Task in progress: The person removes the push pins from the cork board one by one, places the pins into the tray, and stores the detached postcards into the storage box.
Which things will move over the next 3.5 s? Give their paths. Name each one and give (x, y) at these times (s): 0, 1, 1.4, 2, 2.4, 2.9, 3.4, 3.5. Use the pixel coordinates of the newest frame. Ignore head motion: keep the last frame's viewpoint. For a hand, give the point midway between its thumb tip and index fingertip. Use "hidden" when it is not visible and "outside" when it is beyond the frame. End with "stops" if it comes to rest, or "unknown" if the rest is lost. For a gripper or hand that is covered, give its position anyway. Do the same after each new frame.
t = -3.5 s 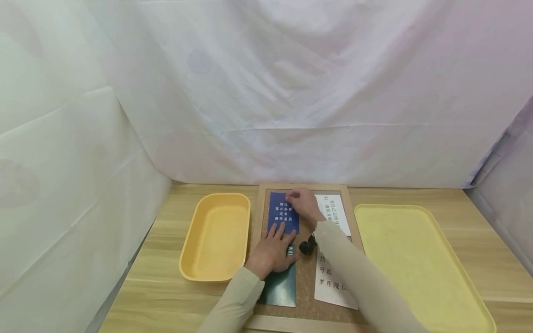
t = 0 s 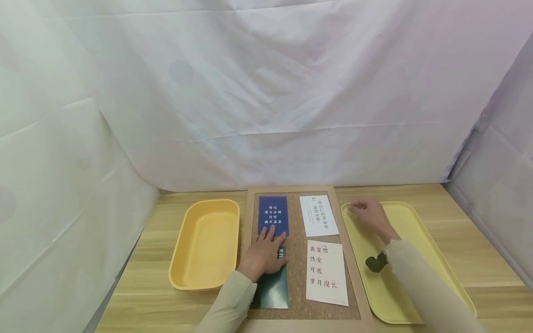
right hand: (352, 208) (356, 212) (356, 212) (355, 211) (357, 209) (354, 206) (338, 204) (334, 204)

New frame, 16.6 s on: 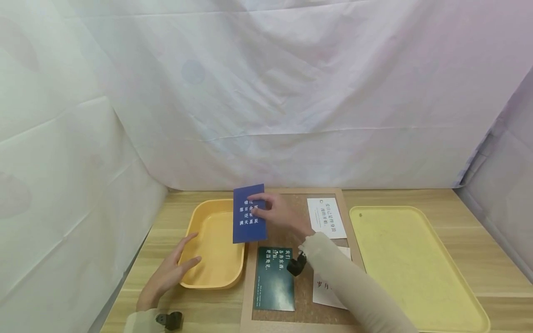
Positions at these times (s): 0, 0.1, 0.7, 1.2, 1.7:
blue postcard with white text: hidden (247, 215) (235, 221) (228, 228) (221, 233)

